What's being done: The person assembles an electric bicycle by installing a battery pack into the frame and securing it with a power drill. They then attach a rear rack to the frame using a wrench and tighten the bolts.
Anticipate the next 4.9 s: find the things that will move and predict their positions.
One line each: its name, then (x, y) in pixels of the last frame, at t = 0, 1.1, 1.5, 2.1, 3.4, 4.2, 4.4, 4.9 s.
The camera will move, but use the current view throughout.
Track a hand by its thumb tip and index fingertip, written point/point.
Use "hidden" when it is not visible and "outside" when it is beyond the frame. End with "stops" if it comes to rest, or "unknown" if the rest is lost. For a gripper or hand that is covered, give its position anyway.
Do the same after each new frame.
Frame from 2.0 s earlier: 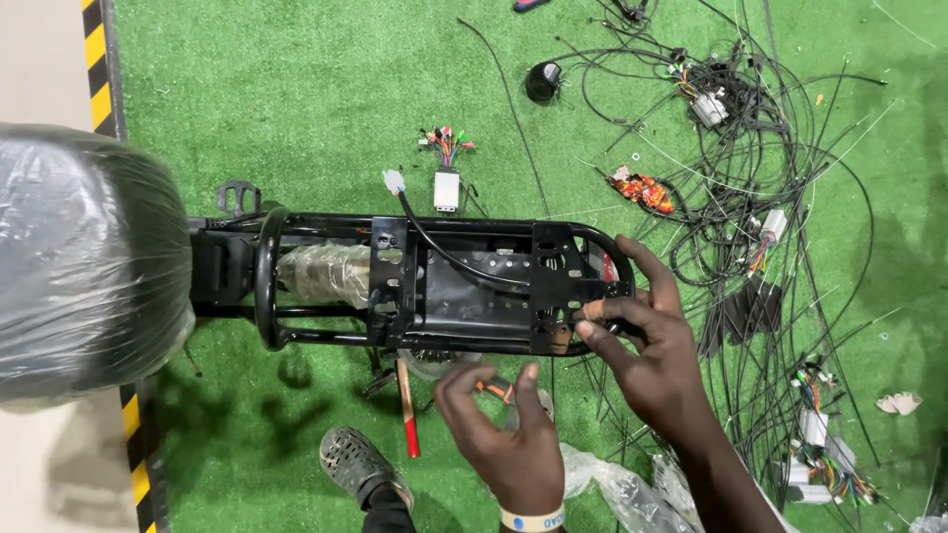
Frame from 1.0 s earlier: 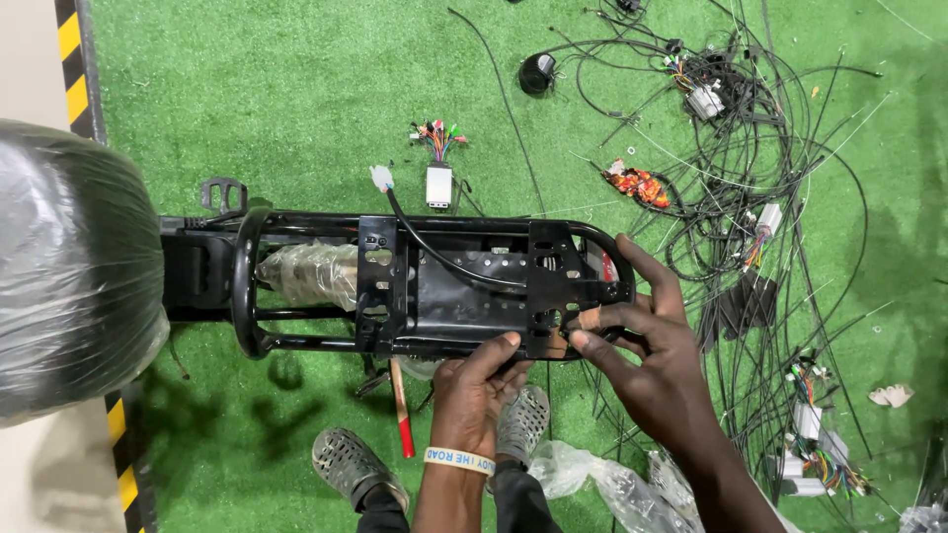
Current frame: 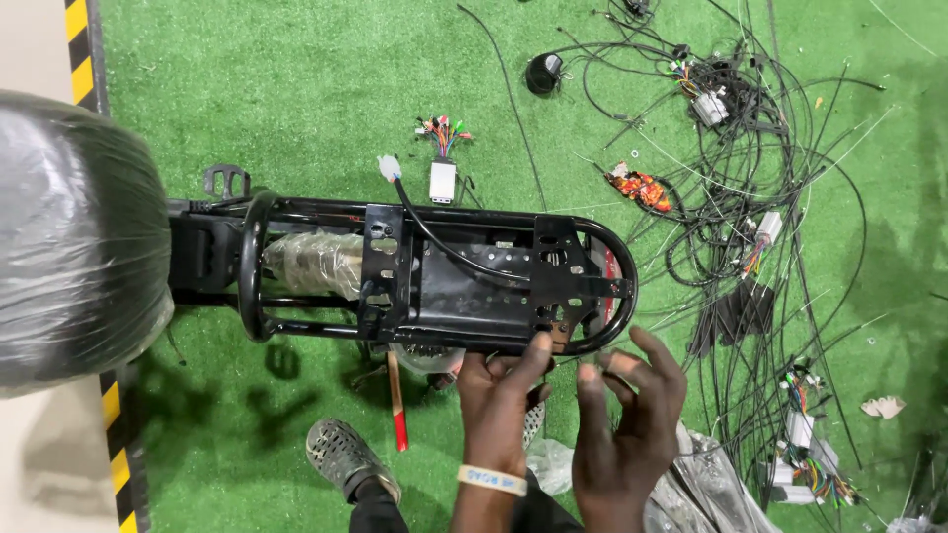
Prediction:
orange and black cordless drill: hidden hidden (454, 379) (480, 375) (506, 362) (472, 407) (468, 455) (532, 463)
left hand: (546, 339)/(520, 337) (405, 352)/(451, 323) (415, 354)/(402, 360) (442, 343)/(447, 347) (440, 347)/(441, 338) (447, 376)/(447, 362) (428, 437)/(434, 410) (443, 418)/(439, 419)
right hand: (585, 372)/(602, 363) (511, 390)/(526, 385) (466, 395)/(481, 397) (475, 400)/(478, 371) (501, 390)/(525, 358) (470, 438)/(489, 416) (462, 496)/(467, 438) (519, 515)/(512, 472)

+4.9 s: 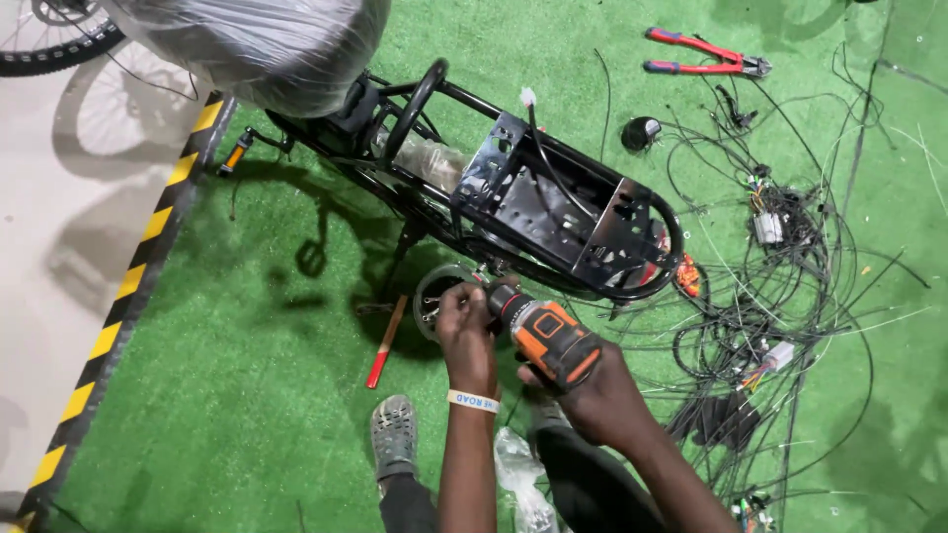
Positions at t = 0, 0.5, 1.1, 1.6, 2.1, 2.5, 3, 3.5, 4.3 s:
orange and black cordless drill: (551, 341) (777, 273) (779, 268) (784, 254) (811, 261) (812, 229) (792, 230) (780, 229) (778, 233)
left hand: (481, 294)/(476, 295) (576, 294)/(568, 289) (615, 304)/(605, 302) (628, 309)/(609, 301) (611, 306)/(595, 303) (608, 306)/(586, 322) (620, 297)/(605, 298) (628, 277)/(604, 281) (624, 276)/(586, 292)
right hand: (522, 377)/(527, 347) (743, 320)/(755, 252) (748, 316)/(760, 253) (763, 318)/(766, 246) (783, 315)/(783, 249) (793, 288)/(773, 213) (787, 291)/(755, 220) (785, 290)/(753, 217) (784, 293)/(756, 226)

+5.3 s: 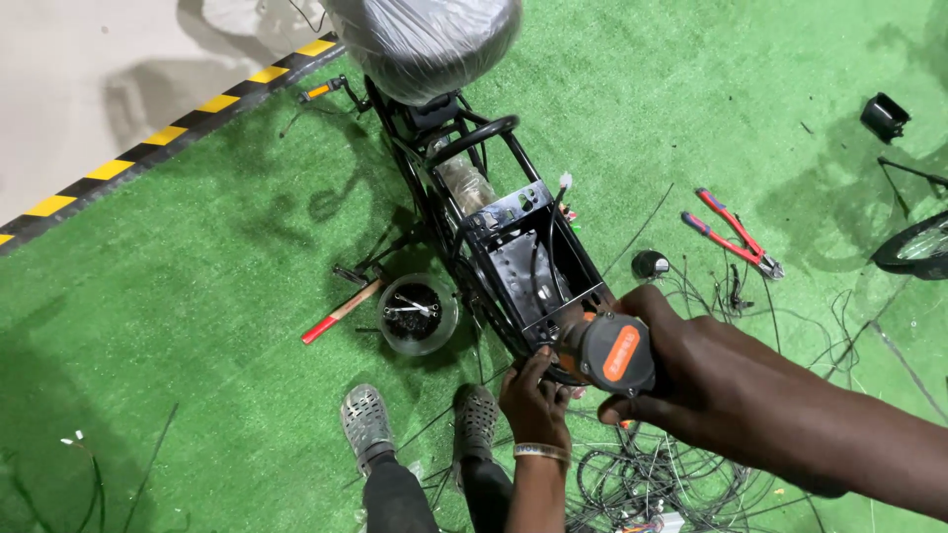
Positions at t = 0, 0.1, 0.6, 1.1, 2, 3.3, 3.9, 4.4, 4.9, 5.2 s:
orange and black cordless drill: (610, 352) (612, 368) (618, 348) (627, 364) (629, 344) (618, 341) (632, 357) (636, 348) (639, 350) (628, 365)
left hand: (554, 381)/(556, 355) (550, 375)/(550, 354) (542, 346)/(527, 358) (535, 347)/(531, 359) (534, 347)/(542, 352) (535, 353)/(536, 350) (531, 363)/(538, 370) (547, 377)/(528, 376) (548, 379)/(520, 387) (545, 377)/(534, 370)
right hand: (612, 413)/(618, 341) (622, 414)/(613, 337) (618, 420)/(637, 335) (643, 415)/(671, 363) (647, 400)/(652, 345) (625, 408)/(634, 340) (641, 394)/(651, 354) (656, 391)/(648, 340) (665, 387)/(649, 344) (666, 391)/(646, 349)

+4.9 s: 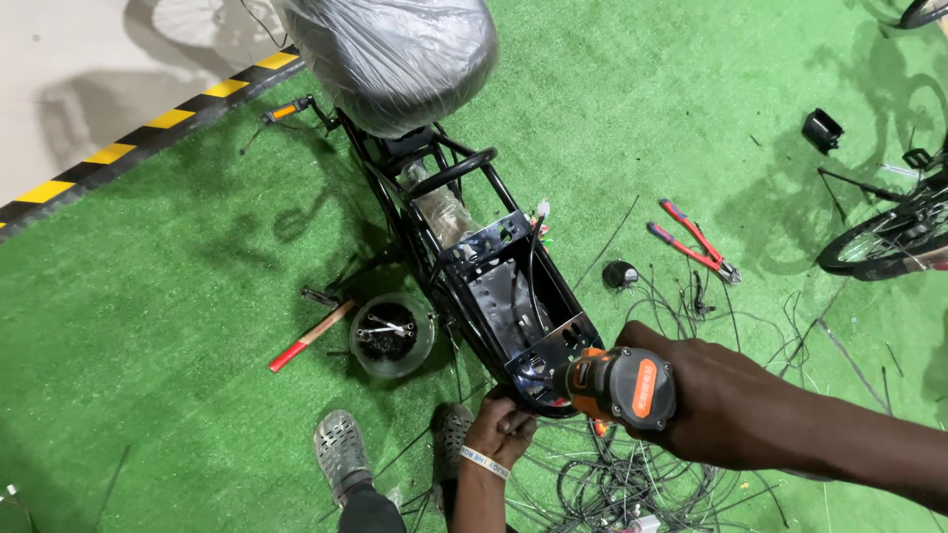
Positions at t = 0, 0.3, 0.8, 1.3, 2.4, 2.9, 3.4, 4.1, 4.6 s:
orange and black cordless drill: (622, 388) (612, 404) (608, 409) (588, 383) (615, 408) (618, 411) (596, 413) (590, 407) (597, 412)
left hand: (528, 403)/(501, 414) (525, 401)/(514, 395) (521, 407)/(514, 396) (532, 397)/(517, 400) (523, 402)/(520, 386) (524, 401)/(512, 395) (526, 401)/(521, 394) (526, 400)/(509, 402) (513, 397)/(505, 398)
right hand: (649, 425)/(632, 381) (650, 429)/(629, 388) (644, 431)/(616, 386) (626, 418)/(607, 364) (657, 429)/(626, 385) (659, 423)/(625, 386) (641, 410)/(599, 364) (642, 408)/(594, 358) (642, 434)/(601, 393)

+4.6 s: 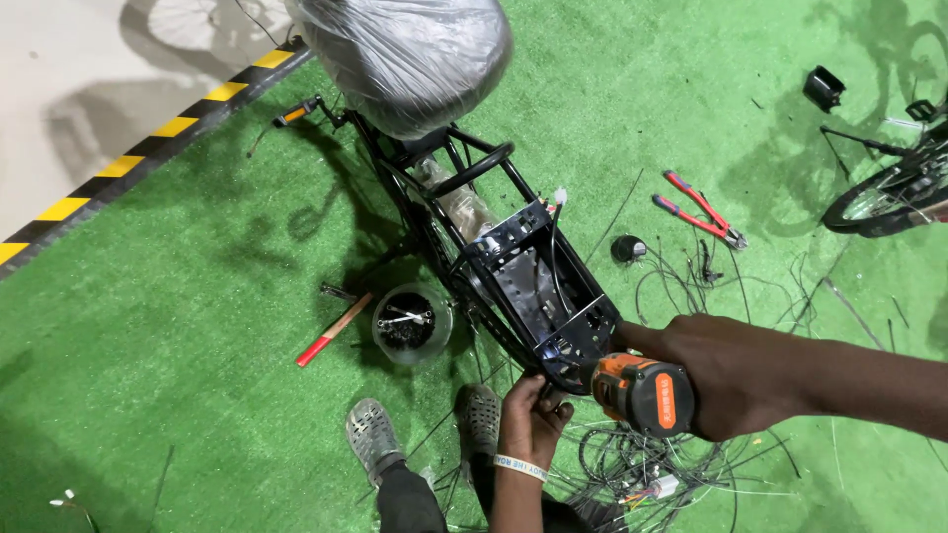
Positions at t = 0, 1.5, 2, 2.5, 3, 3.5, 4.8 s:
orange and black cordless drill: (643, 394) (634, 412) (633, 412) (630, 418) (655, 441) (651, 449) (378, 364)
left hand: (551, 382)/(544, 383) (554, 373)/(551, 379) (549, 375)/(549, 386) (542, 373)/(538, 382) (509, 325)/(499, 316) (545, 320)/(551, 304) (323, 296)/(328, 291)
right hand: (687, 412)/(645, 377) (581, 452)/(592, 397) (562, 437)/(577, 417) (555, 414)/(563, 399) (576, 444)/(593, 410) (619, 433)/(599, 416) (370, 357)/(377, 351)

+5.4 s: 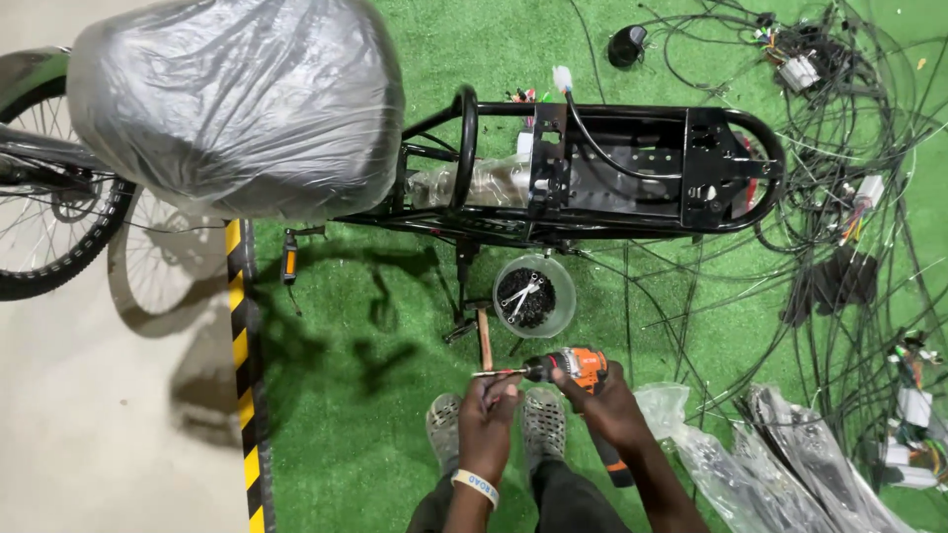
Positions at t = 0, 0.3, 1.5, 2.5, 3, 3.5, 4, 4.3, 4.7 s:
orange and black cordless drill: (581, 370) (579, 376) (564, 344) (566, 355) (548, 346) stops
clear plastic tub of black screws: (533, 298) (533, 298) (533, 301) (559, 302) (551, 307) stops
folding hex key multi-tool: (459, 332) (459, 332) (459, 332) (459, 332) (459, 332) (474, 338) (484, 330) (498, 333) (534, 329)
left hand: (512, 389)/(507, 379) (517, 388)/(513, 380) (516, 329)/(501, 315) (525, 322)/(531, 311) (493, 319)/(493, 311) (473, 336)/(470, 332) (489, 334)/(488, 320) (497, 340)/(497, 332) (521, 334)/(527, 317)
right hand: (553, 375)/(584, 373) (558, 374)/(587, 385) (550, 357)/(571, 335) (554, 352)/(576, 348) (539, 359)/(564, 345) (497, 338)/(495, 336) (484, 342)/(491, 338) (493, 347)/(502, 336) (528, 344)/(535, 330)

